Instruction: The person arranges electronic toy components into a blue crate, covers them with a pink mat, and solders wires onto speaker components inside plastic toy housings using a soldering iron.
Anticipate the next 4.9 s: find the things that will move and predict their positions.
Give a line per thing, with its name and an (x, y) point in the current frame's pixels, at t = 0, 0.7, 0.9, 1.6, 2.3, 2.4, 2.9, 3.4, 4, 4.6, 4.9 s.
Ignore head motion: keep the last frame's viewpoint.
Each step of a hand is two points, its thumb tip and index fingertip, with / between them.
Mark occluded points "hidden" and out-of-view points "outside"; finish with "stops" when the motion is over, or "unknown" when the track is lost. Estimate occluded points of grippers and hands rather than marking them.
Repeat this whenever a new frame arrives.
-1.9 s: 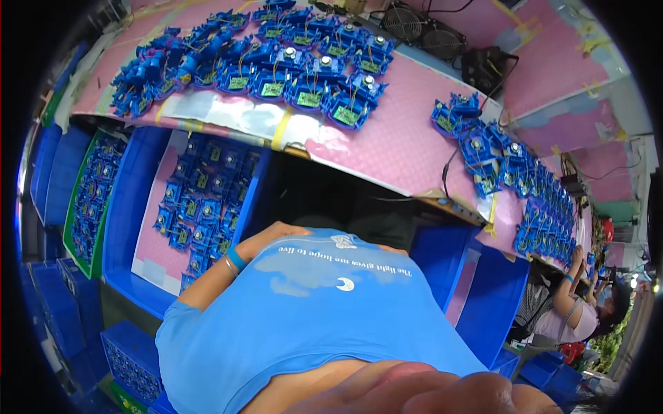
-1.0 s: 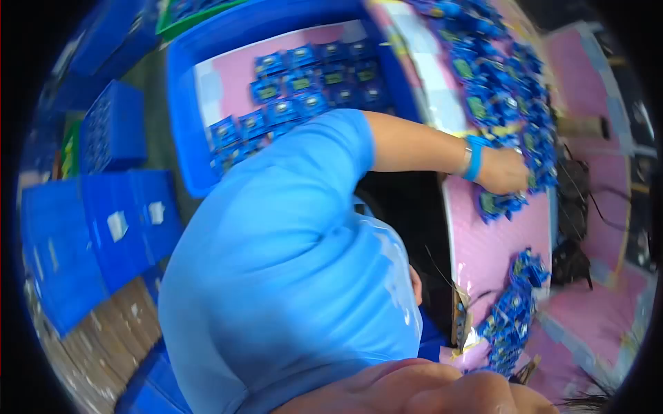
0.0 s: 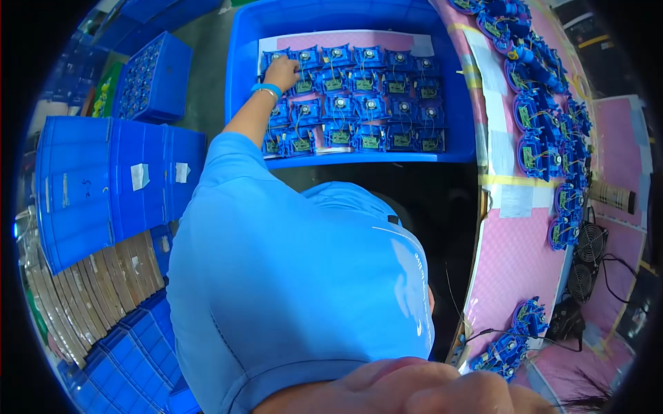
blue toy housing with speaker: (565, 232) (565, 232) (570, 242) (565, 263) (404, 39) (412, 40) (404, 39) stops
blue toy housing with speaker: (539, 157) (539, 157) (539, 157) (539, 157) (539, 157) (539, 157) (539, 157) (555, 168) (361, 33) stops
blue toy housing with speaker: (535, 116) (535, 116) (535, 116) (535, 116) (535, 116) (535, 116) (535, 116) (535, 116) (535, 116) (548, 123) (512, 115)
left hand: (296, 72)/(295, 68) (540, 216)/(550, 221) (560, 251)/(569, 248) (564, 264)/(564, 272) (390, 34)/(407, 31) (398, 39)/(413, 37) (544, 162)/(554, 162) (523, 156)/(538, 160) (350, 33)/(353, 34) (543, 150)/(547, 151) (475, 106)/(493, 108)
right hand: (416, 295)/(422, 286) (432, 285)/(438, 280) (432, 288)/(440, 285) (429, 297)/(434, 295) (429, 284)/(437, 278) (427, 285)/(436, 279) (432, 285)/(438, 280) (430, 290)/(435, 284) (427, 283)/(434, 278) stops

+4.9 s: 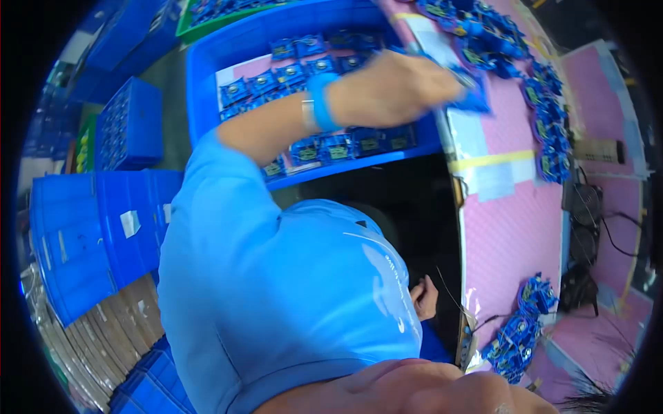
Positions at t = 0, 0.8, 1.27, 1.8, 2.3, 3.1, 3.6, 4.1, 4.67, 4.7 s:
pink mat: hidden hidden hidden hidden hidden hidden (422, 406) (385, 267) (332, 116) (332, 116)
left hand: (422, 92)/(440, 90) (420, 177)/(432, 183) (465, 198)/(475, 193) (453, 200)/(466, 200) (437, 219)/(449, 213) (432, 268)/(439, 273) (415, 408)/outside unknown
right hand: (422, 283)/(426, 276) (421, 282)/(425, 277) (429, 319)/(434, 317) (423, 286)/(427, 287) (422, 280)/(426, 281) (422, 305)/(426, 302) outside unknown

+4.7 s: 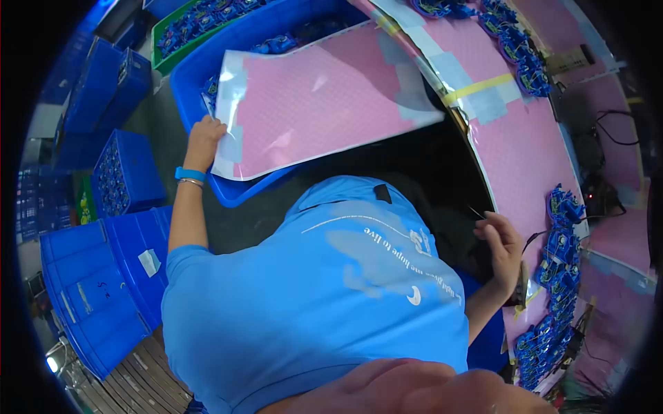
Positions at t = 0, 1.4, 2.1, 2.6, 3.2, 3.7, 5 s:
pink mat: (321, 98) (453, 92) stops
pair of blue toy housings: (531, 75) (534, 82) (528, 91) (512, 88) (474, 101) (479, 70) (495, 91)
left hand: (220, 135)/(222, 133) (534, 76)/(540, 75) (529, 84)/(534, 85) (513, 80)/(516, 77) (469, 91)/(476, 91) (473, 60)/(477, 59) (495, 70)/(502, 71)
right hand: (489, 226)/(487, 213) (460, 217)/(456, 206) (461, 225)/(463, 217) stops

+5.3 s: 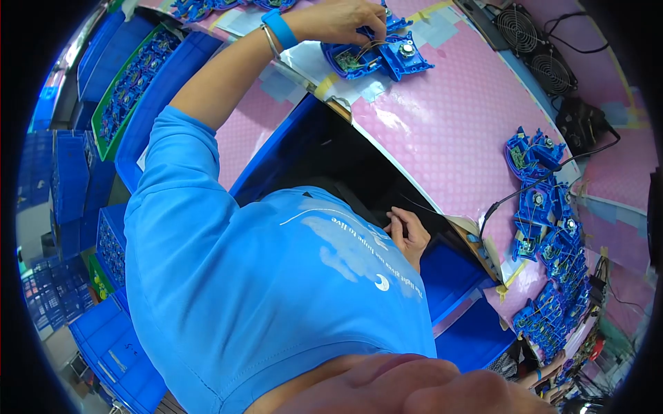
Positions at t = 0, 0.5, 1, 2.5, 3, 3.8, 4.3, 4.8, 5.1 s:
pair of blue toy housings: (375, 56) (237, 96) (270, 103) stops
pair of blue toy housings: hidden hidden hidden outside outside (326, 5) (256, 52) (233, 152) (236, 147)
left hand: (368, 45)/(376, 40) (229, 96)/(228, 91) (254, 81)/(252, 76) outside outside outside (242, 47)/(241, 42) (219, 136)/(217, 132) outside

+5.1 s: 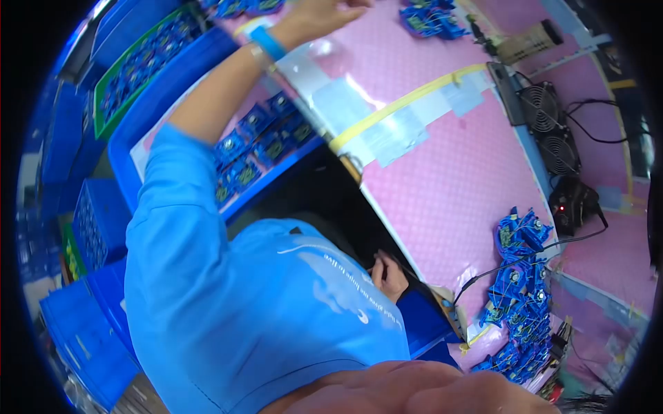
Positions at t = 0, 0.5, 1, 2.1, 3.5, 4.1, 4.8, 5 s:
pair of blue toy housings: (431, 19) (432, 24) (388, 78) (412, 104) (167, 211) (167, 211) hidden hidden
pair of blue toy housings: hidden hidden hidden hidden outside outside (370, 63) (372, 68)
left hand: (361, 11)/(360, 9) (438, 13)/(439, 11) (398, 55)/(406, 48) (403, 87)/(419, 83) (223, 68)/(226, 58) outside (370, 45)/(386, 42) (365, 55)/(380, 55)

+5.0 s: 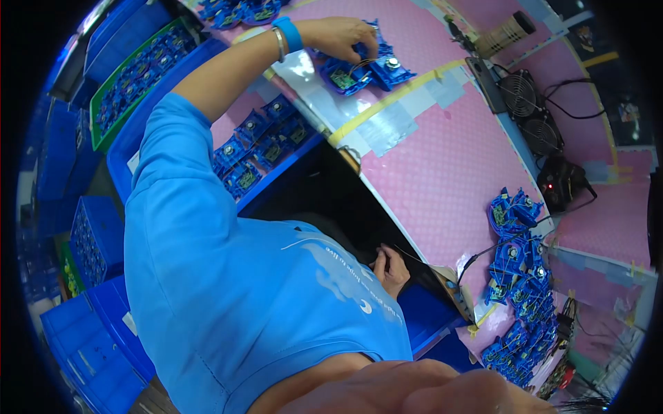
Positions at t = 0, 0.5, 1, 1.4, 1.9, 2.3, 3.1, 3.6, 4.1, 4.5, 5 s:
pair of blue toy housings: (363, 68) (309, 75) (233, 84) (242, 94) stops
pair of blue toy housings: hidden hidden hidden (263, 4) (285, 5) (322, 35) (334, 42) (346, 41) (330, 48) (181, 113) (200, 127)
left hand: (356, 58)/(368, 57) (301, 66)/(303, 60) (225, 85)/(223, 84) (246, 15)/(243, 10) (292, 2)/outside (325, 23)/(336, 11) (318, 25)/(329, 16) (336, 35)/(346, 31) (323, 41)/(326, 37) (178, 111)/(175, 110) (207, 18)/(207, 10)
right hand: (382, 253)/(383, 246) (383, 253)/(383, 246) (382, 250)/(381, 243) (383, 246)/(382, 238) (384, 245)/(382, 238) (382, 248)/(381, 241) (381, 247)/(382, 241) (382, 248)/(381, 241) (380, 247)/(380, 240) (379, 245)/(378, 240) (376, 239)/(376, 233)

